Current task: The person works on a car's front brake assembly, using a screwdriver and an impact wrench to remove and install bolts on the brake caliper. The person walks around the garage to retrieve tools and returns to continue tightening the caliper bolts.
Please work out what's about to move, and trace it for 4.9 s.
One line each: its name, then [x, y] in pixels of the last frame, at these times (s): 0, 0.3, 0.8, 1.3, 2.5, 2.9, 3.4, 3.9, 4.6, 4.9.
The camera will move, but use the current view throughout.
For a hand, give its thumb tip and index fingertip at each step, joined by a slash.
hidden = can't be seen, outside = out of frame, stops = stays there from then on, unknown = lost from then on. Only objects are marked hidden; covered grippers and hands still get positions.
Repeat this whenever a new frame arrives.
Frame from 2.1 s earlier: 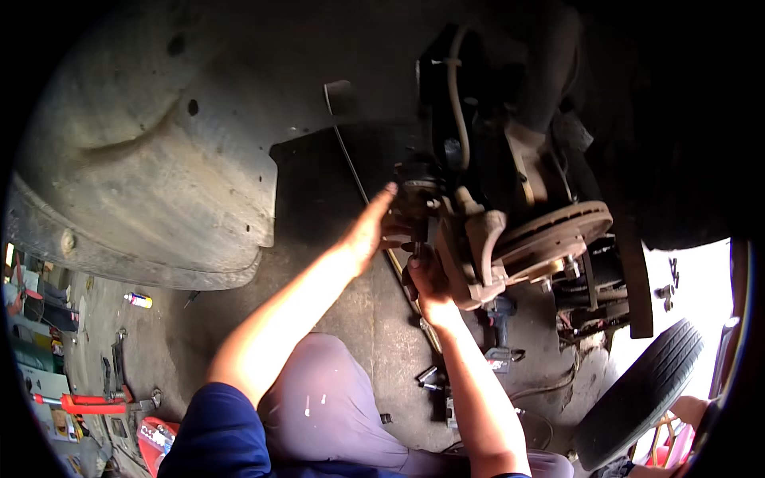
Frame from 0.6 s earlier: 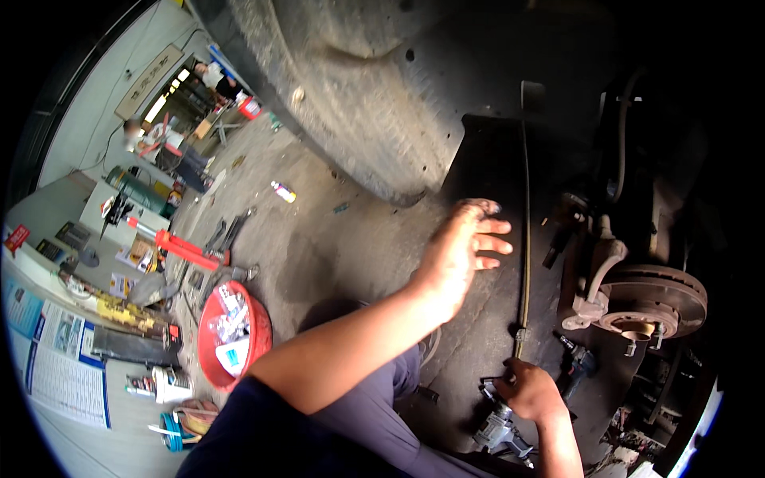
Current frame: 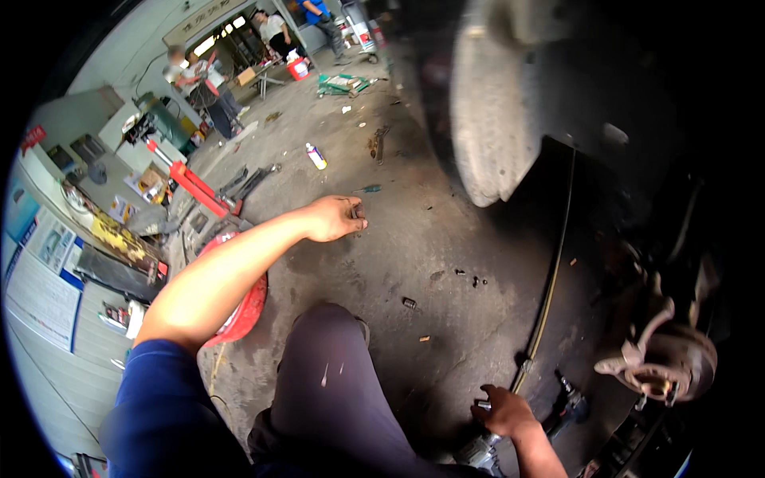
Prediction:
green-handled screwdriver: [371, 189] [371, 189] [371, 191] [406, 200] [561, 305] [580, 342] [601, 304] [599, 295] [606, 287] [604, 286]
left hand: [364, 224]/[358, 220] [362, 225]/[360, 214] [376, 199]/[378, 190] [407, 210]/[406, 205] [576, 225]/[575, 227] [623, 270]/[629, 270] [623, 269]/[622, 275] [598, 257]/[615, 268] [609, 261]/[619, 272] [604, 259]/[616, 270]
right hand: [477, 408]/[487, 387] [451, 387]/[466, 363] [439, 349]/[481, 323] [438, 348]/[481, 323] [557, 320]/[546, 326] [568, 360]/[566, 363] [591, 319]/[580, 322] [588, 306]/[583, 310] [593, 299]/[592, 303] [589, 297]/[592, 299]

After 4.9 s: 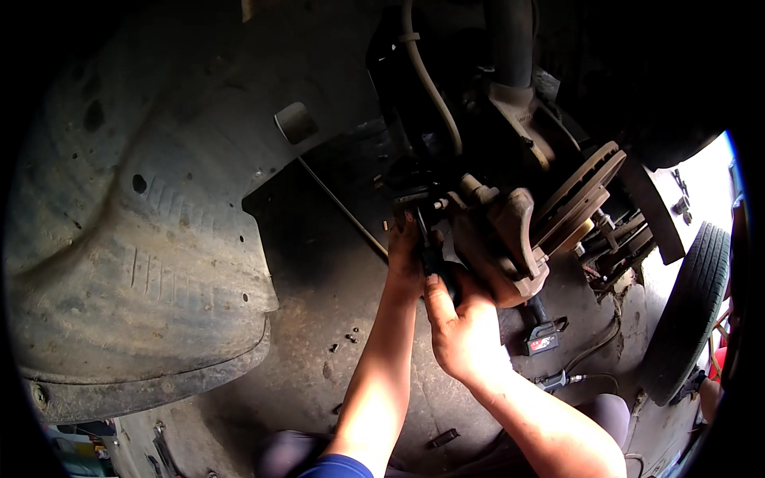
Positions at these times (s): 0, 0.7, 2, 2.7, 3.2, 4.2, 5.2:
green-handled screwdriver: [433, 259] [436, 262] [435, 261] [437, 261] [438, 263] [434, 261] [440, 295]
left hand: [403, 217]/[423, 203] [405, 211]/[422, 205] [409, 218]/[431, 209] [414, 212]/[421, 212] [413, 217]/[423, 213] [409, 217]/[418, 222] [427, 216]/[438, 217]
right hand: [433, 281]/[437, 269] [434, 284]/[439, 272] [439, 282]/[436, 281] [438, 281]/[442, 274] [437, 280]/[438, 278] [431, 277]/[435, 278] [446, 282]/[429, 299]

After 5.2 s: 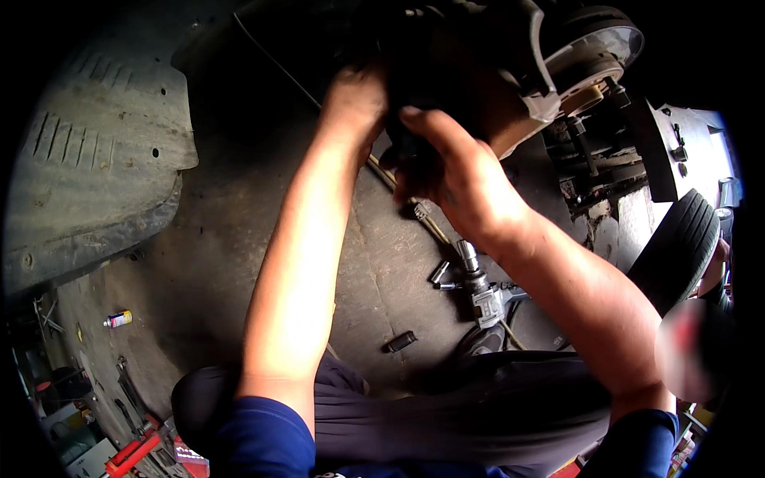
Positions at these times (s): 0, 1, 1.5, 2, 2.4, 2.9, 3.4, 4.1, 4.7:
green-handled screwdriver: [404, 137] [410, 141] [429, 128] [423, 132] [436, 131] [435, 131] [433, 133] [433, 130] [412, 122]
dark deep impact socket: [400, 342] [393, 328] [476, 210] [472, 207] [460, 171] [461, 166] [486, 214] [500, 255] [491, 224]
left hand: [392, 48]/[406, 60] [392, 57]/[410, 81] [395, 51]/[414, 70] [393, 52]/[411, 70] [398, 60]/[422, 70] [396, 59]/[419, 69] [396, 59]/[415, 70] [394, 53]/[421, 70] [373, 61]/[398, 74]
right hand: [414, 117]/[389, 145] [393, 345]/[403, 340] [460, 216]/[464, 204] [439, 216]/[457, 190] [422, 186]/[454, 171] [433, 193]/[458, 175] [486, 245]/[503, 224] [448, 220]/[455, 208] [442, 215]/[450, 211]

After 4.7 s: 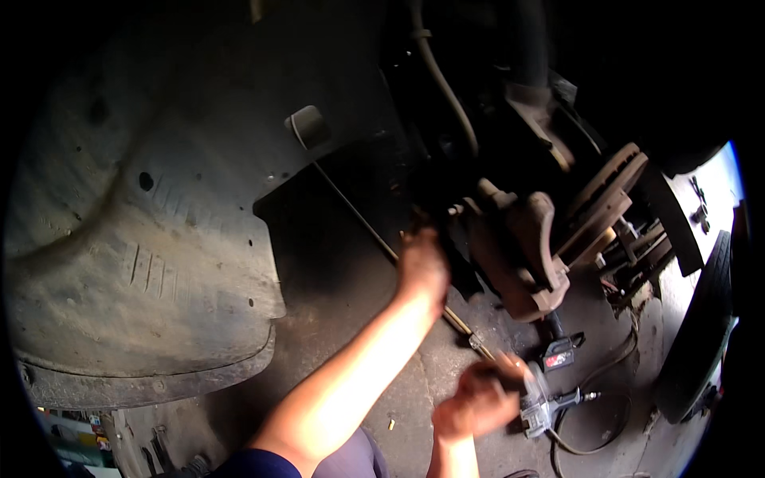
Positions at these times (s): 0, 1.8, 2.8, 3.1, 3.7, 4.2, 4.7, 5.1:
green-handled screwdriver: [464, 277] [460, 293] [482, 343] [477, 345] [461, 363] [471, 355] [456, 366] [457, 369]
dark deep impact socket: [508, 380] hidden [475, 440] [475, 440] [475, 440] [475, 440] hidden hidden
CV axle joint with black rubber boot: [430, 213] [427, 214] [439, 212] [431, 213] [443, 200] [435, 205] [433, 211] [433, 212]
left hand: [430, 223]/[451, 234] [416, 215]/[444, 217] [452, 215]/[452, 233] [447, 213]/[445, 232] [436, 198]/[448, 227] [452, 206]/[451, 223] [444, 213]/[454, 216] [434, 216]/[451, 220]
right hand: [481, 366]/[489, 358] [454, 306]/[464, 274] [476, 354]/[485, 334] [470, 354]/[479, 335] [456, 369]/[467, 351] [465, 363]/[476, 345] [454, 378]/[465, 353] [455, 379]/[466, 356]

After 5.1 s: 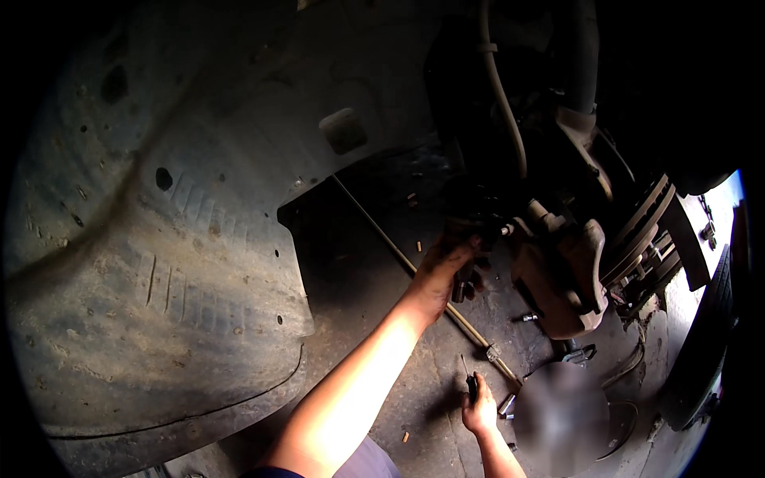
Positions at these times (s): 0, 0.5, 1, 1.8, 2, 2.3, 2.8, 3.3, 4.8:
green-handled screwdriver: [471, 385] [491, 354] [492, 312] [494, 300] [491, 300] [491, 295] [498, 292] [493, 294] [426, 396]
left hand: [470, 237]/[482, 240] [452, 223]/[484, 249] [444, 229]/[481, 247] [460, 231]/[476, 248] [469, 241]/[474, 252] [476, 240]/[472, 257] [477, 238]/[472, 254] [475, 236]/[468, 263] [397, 274]/[410, 271]
right hand: [468, 395]/[480, 373] [484, 364]/[500, 340] [491, 331]/[498, 299] [492, 321]/[495, 294] [483, 321]/[490, 295] [486, 313]/[497, 280] [489, 314]/[499, 286] [486, 310]/[497, 283] [477, 304]/[472, 295]

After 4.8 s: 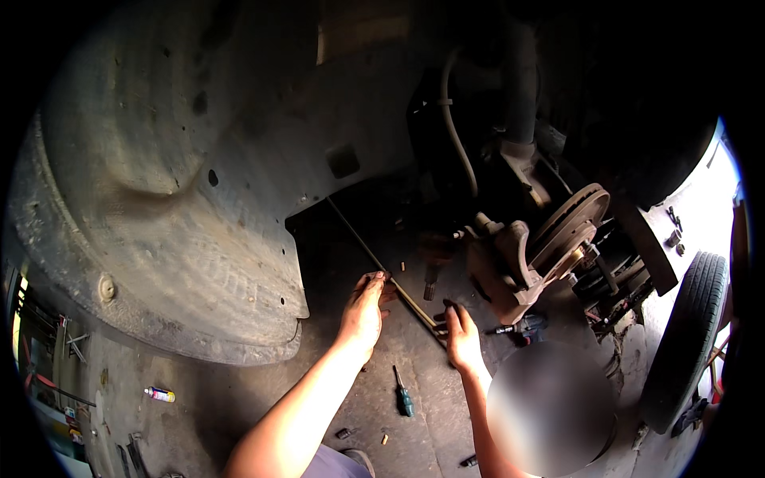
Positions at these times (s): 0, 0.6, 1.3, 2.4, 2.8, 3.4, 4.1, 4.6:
left hand: [378, 275]/[389, 275] [372, 294]/[384, 291] [450, 327]/[438, 297] unknown
right hand: [448, 310]/[445, 304] [453, 301]/[446, 298] [511, 435]/[530, 410] outside unknown

